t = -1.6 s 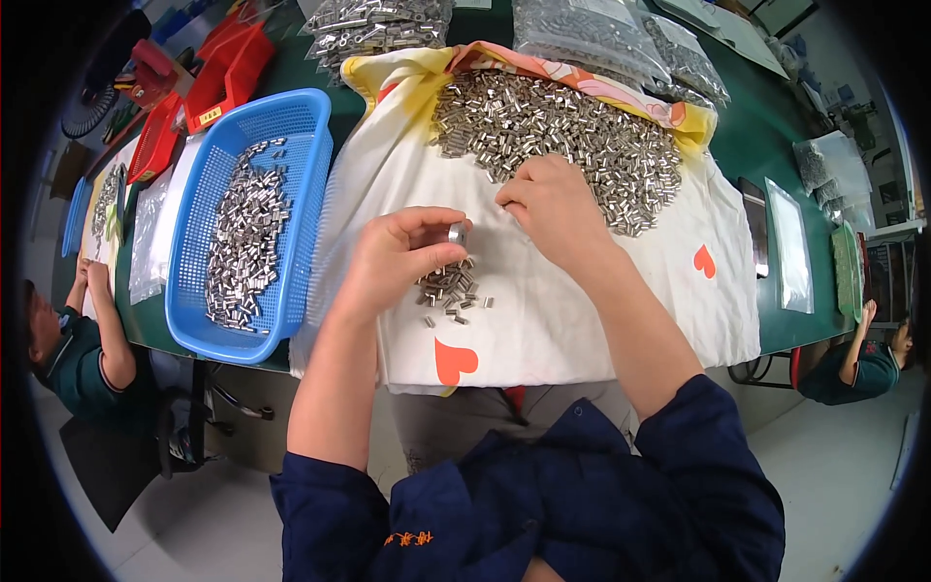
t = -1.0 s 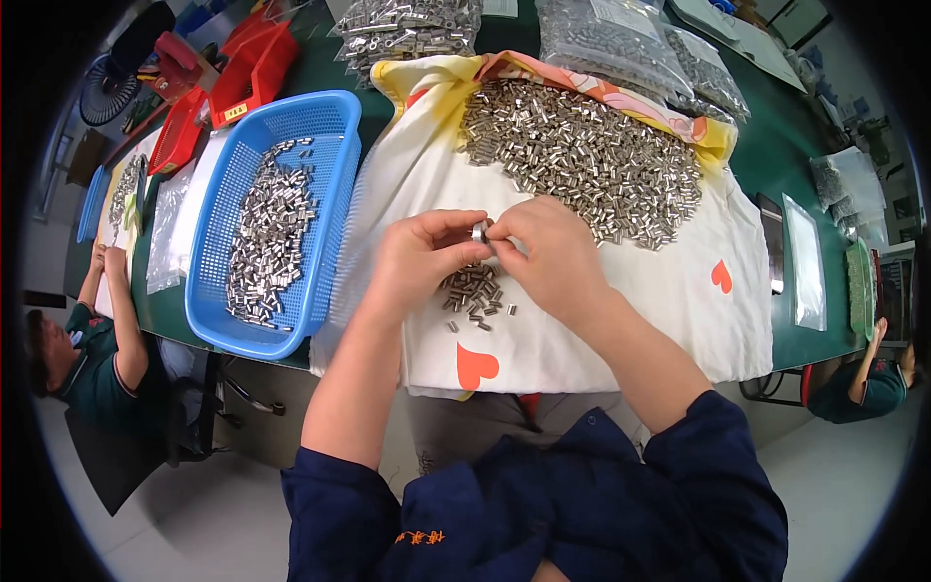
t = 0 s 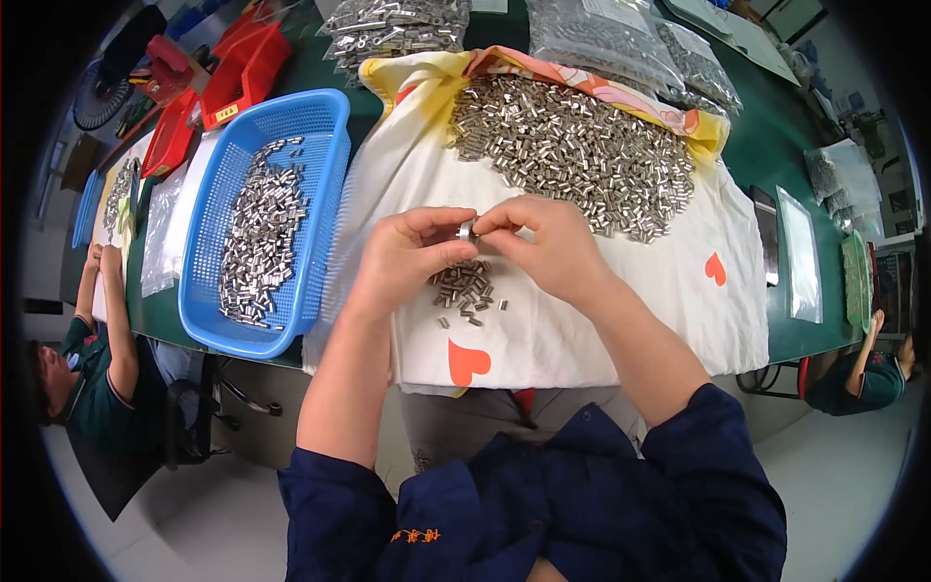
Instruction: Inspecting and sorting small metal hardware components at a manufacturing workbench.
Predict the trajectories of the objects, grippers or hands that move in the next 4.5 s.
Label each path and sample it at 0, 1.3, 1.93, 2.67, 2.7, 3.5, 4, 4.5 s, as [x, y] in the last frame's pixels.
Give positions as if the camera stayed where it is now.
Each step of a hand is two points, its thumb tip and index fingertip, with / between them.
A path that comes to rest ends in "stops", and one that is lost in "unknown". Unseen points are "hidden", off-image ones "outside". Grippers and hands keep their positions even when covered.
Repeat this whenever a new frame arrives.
round steel ring gauge: [467, 230] [460, 223] [472, 238] [466, 223] [465, 222] [461, 223] [472, 216] [482, 209]
small metal cylinder: hidden hidden [522, 180] [474, 224] [472, 223] hidden hidden hidden
left hand: [467, 247]/[469, 214] [463, 243]/[464, 209] [468, 257]/[473, 221] [466, 242]/[466, 207] [466, 242]/[466, 207] [464, 236]/[464, 210] [477, 232]/[475, 202] [482, 227]/[476, 197]
right hand: [487, 238]/[489, 231] [480, 233]/[484, 231] [524, 194]/[522, 183] [485, 231]/[484, 225] [485, 229]/[485, 224] [482, 227]/[479, 219] [489, 225]/[486, 220] [499, 218]/[495, 206]

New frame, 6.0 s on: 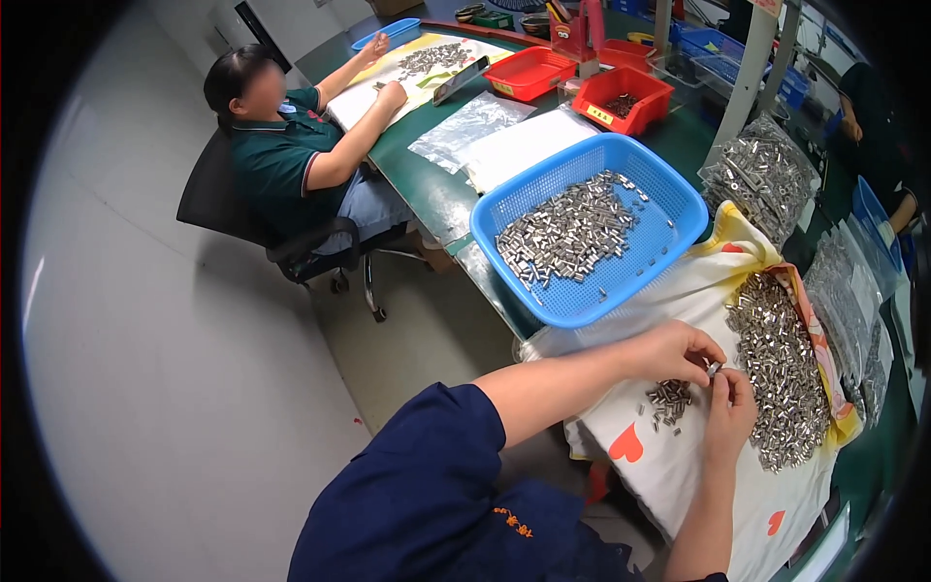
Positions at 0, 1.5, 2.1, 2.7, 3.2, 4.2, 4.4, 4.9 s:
round steel ring gauge: [713, 370] [696, 359] [711, 370] [713, 366] [703, 363] [696, 365] [697, 365] [709, 370]
left hand: [705, 384]/[719, 361] [689, 369]/[703, 351] [704, 384]/[718, 364] [703, 379]/[718, 357] [692, 375]/[710, 354] [685, 377]/[702, 356] [685, 376]/[704, 356] [701, 384]/[713, 361]
right hand: [723, 378]/[721, 374] [705, 374]/[703, 371] [719, 372]/[713, 386] [718, 380]/[719, 373] stops

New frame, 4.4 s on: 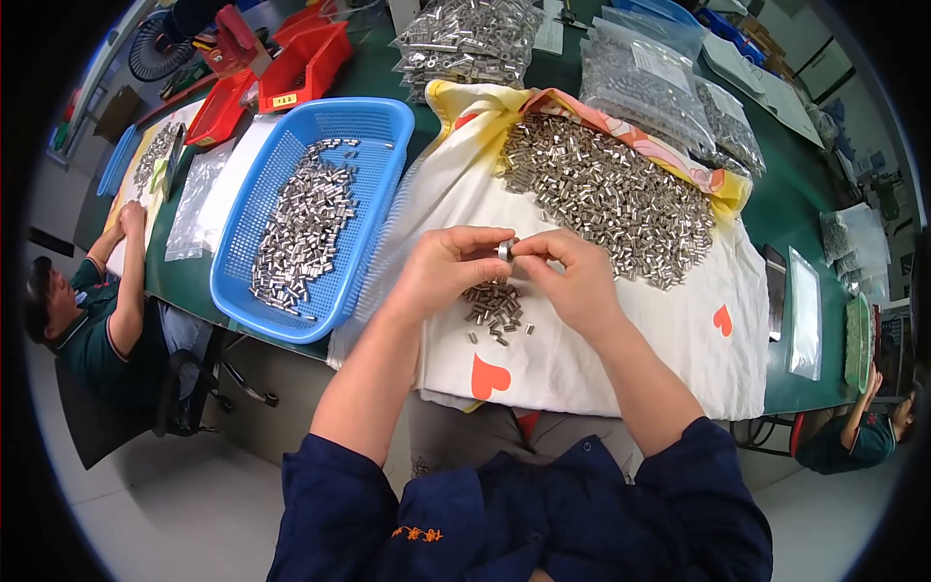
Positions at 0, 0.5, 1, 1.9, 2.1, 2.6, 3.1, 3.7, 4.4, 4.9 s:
round steel ring gauge: [505, 250] [522, 245] [521, 240] [498, 248] [500, 246] [519, 230] [512, 233] [459, 245] [510, 268] [521, 270]
small metal cylinder: [512, 252] [530, 249] hidden hidden hidden hidden hidden [729, 215] hidden hidden
left hand: [500, 270]/[507, 236] [521, 265]/[522, 233] [523, 259]/[525, 228] [499, 263]/[507, 231] [499, 261]/[508, 228] [527, 249]/[531, 220] [514, 250]/[514, 220] [459, 256]/[462, 223] [508, 286]/[512, 253] [515, 295]/[519, 260]
right hand: [526, 257]/[526, 250] [536, 255]/[536, 248] [529, 239]/[536, 247] [507, 249]/[525, 259] [507, 248]/[523, 254] [527, 219]/[537, 245] [734, 234]/[720, 243] [736, 220]/[732, 213] [568, 230]/[565, 223] [570, 232]/[566, 229]

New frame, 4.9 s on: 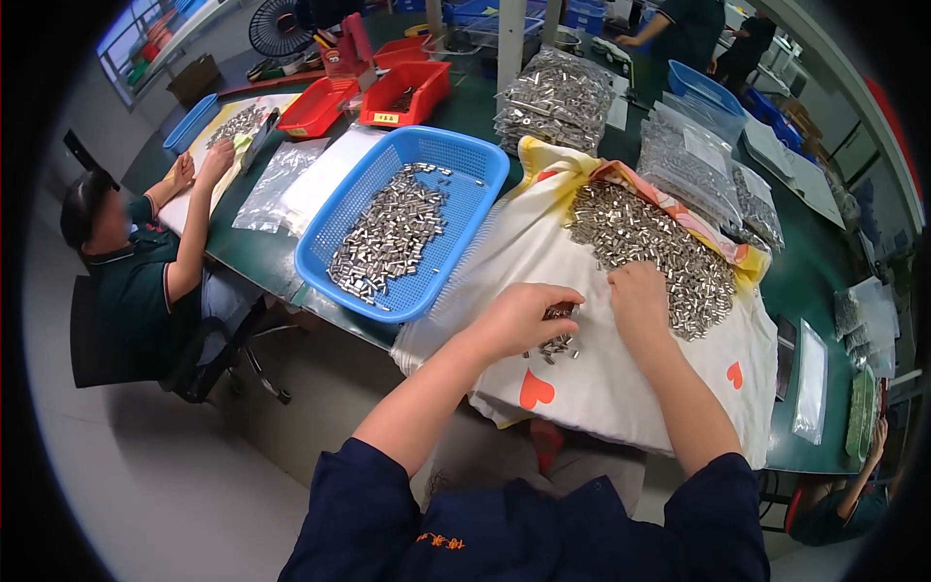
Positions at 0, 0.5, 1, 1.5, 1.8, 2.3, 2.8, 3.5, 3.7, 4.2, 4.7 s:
round steel ring gauge: [576, 308] [575, 281] [571, 285] [571, 284] [572, 291] [571, 311] [572, 296] [570, 293] [570, 302] [574, 303] [570, 290]
small metal cylinder: hidden [573, 310] [580, 288] [579, 284] [579, 292] hidden hidden hidden hidden hidden hidden
small metal cylinder: hidden hidden hidden hidden hidden hidden [598, 277] [579, 293] hidden hidden hidden
left hand: [569, 328]/[575, 301] [573, 288]/[577, 269] [567, 297]/[574, 273] [567, 297]/[574, 274] [569, 303]/[575, 280] [565, 328]/[574, 304] [569, 313]/[578, 289] [566, 306]/[575, 281] [566, 317]/[576, 293] [570, 317]/[579, 296] [561, 304]/[572, 279]
right hand: [616, 286]/[613, 284] [581, 315]/[578, 308] [589, 293]/[586, 285] [585, 294]/[588, 288] [583, 298]/[584, 293] [598, 267]/[598, 261] [604, 283]/[598, 274] [584, 298]/[594, 289] [588, 300]/[593, 296] [608, 281]/[607, 276] [586, 297]/[587, 291]

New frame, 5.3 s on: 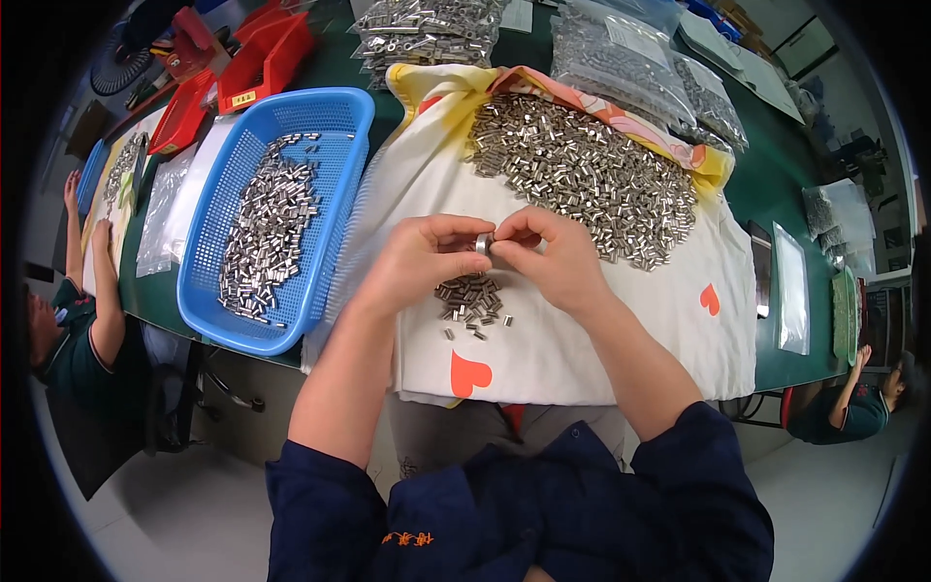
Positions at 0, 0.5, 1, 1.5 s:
round steel ring gauge: [483, 243] [497, 264] [493, 256] [482, 236]
left hand: [487, 264]/[491, 232] [495, 285]/[500, 253] [493, 279]/[499, 248] [477, 254]/[485, 218]
right hand: [502, 250]/[505, 240] [528, 200]/[526, 194] [525, 202]/[524, 199] [508, 240]/[504, 230]

